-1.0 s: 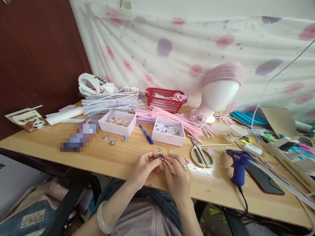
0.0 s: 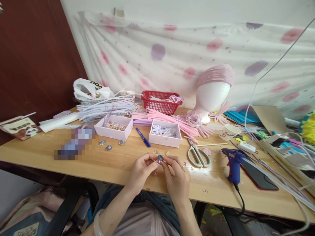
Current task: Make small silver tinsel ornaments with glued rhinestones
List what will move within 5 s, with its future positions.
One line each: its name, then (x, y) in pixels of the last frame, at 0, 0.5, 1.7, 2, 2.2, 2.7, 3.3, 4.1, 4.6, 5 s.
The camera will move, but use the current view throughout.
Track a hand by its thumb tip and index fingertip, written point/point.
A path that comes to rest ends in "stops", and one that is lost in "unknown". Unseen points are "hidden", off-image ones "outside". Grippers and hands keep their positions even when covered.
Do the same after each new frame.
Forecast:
silver tinsel ornament with rhinestone: (160, 159) (158, 160) (158, 161) (158, 161) (158, 161) (159, 162) (160, 166) (159, 163) (160, 161) (160, 160)
left hand: (162, 160)/(159, 160) (163, 161)/(159, 163) (161, 161)/(155, 167) (161, 162)/(155, 166) (161, 162)/(156, 165) (162, 166)/(156, 170) (162, 169)/(158, 173) (162, 163)/(158, 168) (163, 161)/(158, 166) (164, 160)/(159, 167)
right hand: (165, 160)/(162, 158) (163, 161)/(159, 161) (162, 163)/(159, 157) (162, 162)/(160, 159) (163, 163)/(162, 161) (167, 167)/(164, 162) (170, 164)/(162, 162) (169, 166)/(164, 162) (168, 166)/(162, 161) (164, 167)/(162, 160)

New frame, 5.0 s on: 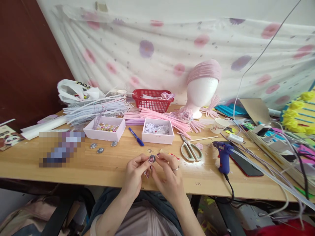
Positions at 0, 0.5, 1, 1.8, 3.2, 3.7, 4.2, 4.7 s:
silver tinsel ornament with rhinestone: (152, 159) (156, 161) (156, 161) (156, 160) (160, 156) (155, 157) stops
left hand: (155, 159)/(151, 165) (158, 162)/(155, 163) (160, 168)/(153, 151) (160, 169)/(152, 150) (109, 141)/(108, 145) (127, 139)/(124, 148) (131, 143)/(126, 146) (134, 148)/(129, 147)
right hand: (156, 165)/(153, 159) (160, 163)/(157, 161) (161, 162)/(158, 161) (161, 163)/(158, 161) (163, 158)/(162, 157) (158, 159)/(156, 159) stops

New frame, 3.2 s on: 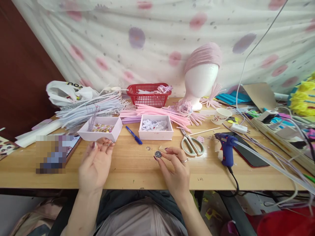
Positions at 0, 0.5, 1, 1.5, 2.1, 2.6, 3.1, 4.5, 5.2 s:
left hand: (100, 144)/(101, 148) (120, 140)/(119, 149) (125, 144)/(121, 147) (130, 148)/(125, 148) (134, 147)/(139, 145) (138, 148)/(136, 161) (156, 159)/(154, 149) (139, 150)/(132, 153) (132, 142)/(129, 139)
right hand: (161, 156)/(160, 155) (157, 157)/(155, 157) (157, 158)/(154, 158) (157, 158)/(154, 158) (156, 159)/(155, 158) (157, 157)/(156, 157) stops

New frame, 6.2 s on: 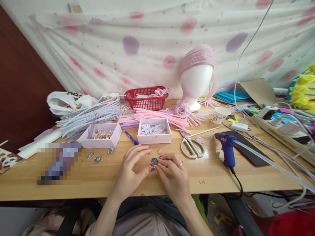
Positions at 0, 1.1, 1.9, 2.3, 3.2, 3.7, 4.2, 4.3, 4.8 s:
silver tinsel ornament with rhinestone: (155, 161) (159, 165) (163, 157) (158, 160) (147, 164) (139, 167) (141, 163) (141, 164) (143, 159)
left hand: (150, 163)/(151, 152) (128, 151)/(125, 152) (162, 163)/(161, 160) (162, 164)/(160, 163) (143, 182)/(146, 188) (121, 184)/(137, 158) (130, 171)/(136, 151) (134, 171)/(141, 154) (122, 167)/(120, 170)
right hand: (158, 162)/(156, 163) (175, 157)/(171, 157) (168, 158)/(165, 157) (163, 161)/(159, 161) unknown

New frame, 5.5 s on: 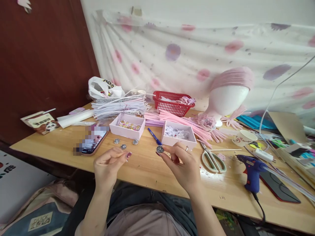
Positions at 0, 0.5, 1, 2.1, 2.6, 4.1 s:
silver tinsel ornament with rhinestone: (160, 149) (156, 143) (156, 144) (196, 127) (200, 136) (155, 141)
left hand: (129, 153)/(123, 160) (125, 145)/(126, 152) (141, 134)/(137, 149) (149, 141)/(145, 152) (155, 144)/(149, 156) (158, 141)/(158, 145)
right hand: (163, 151)/(161, 152) (159, 142)/(158, 143) (158, 144)/(156, 143) (196, 132)/(199, 124) (199, 139)/(203, 137) (159, 140)/(157, 141)

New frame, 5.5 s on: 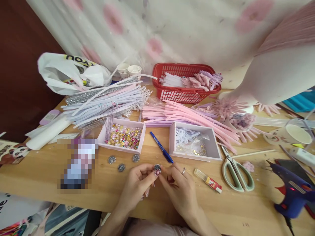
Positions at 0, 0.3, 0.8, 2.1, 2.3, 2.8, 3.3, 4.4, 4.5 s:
silver tinsel ornament with rhinestone: (157, 168) (162, 172) (165, 171) (165, 171) (165, 171) (164, 171) (145, 164) (157, 173) (159, 172)
left hand: (160, 170)/(160, 173) (166, 175)/(163, 168) (167, 182)/(165, 164) (157, 167)/(158, 166) (160, 164)/(161, 169) (157, 162)/(159, 167) (118, 166)/(123, 173) (148, 176)/(160, 170) (151, 177)/(161, 168)
right hand: (162, 169)/(163, 180) (168, 172)/(170, 185) (172, 172)/(174, 186) (170, 172)/(169, 180) (171, 172)/(169, 180) (170, 172)/(168, 180) (149, 168)/(147, 166) (157, 176)/(153, 177) (159, 175)/(155, 177)

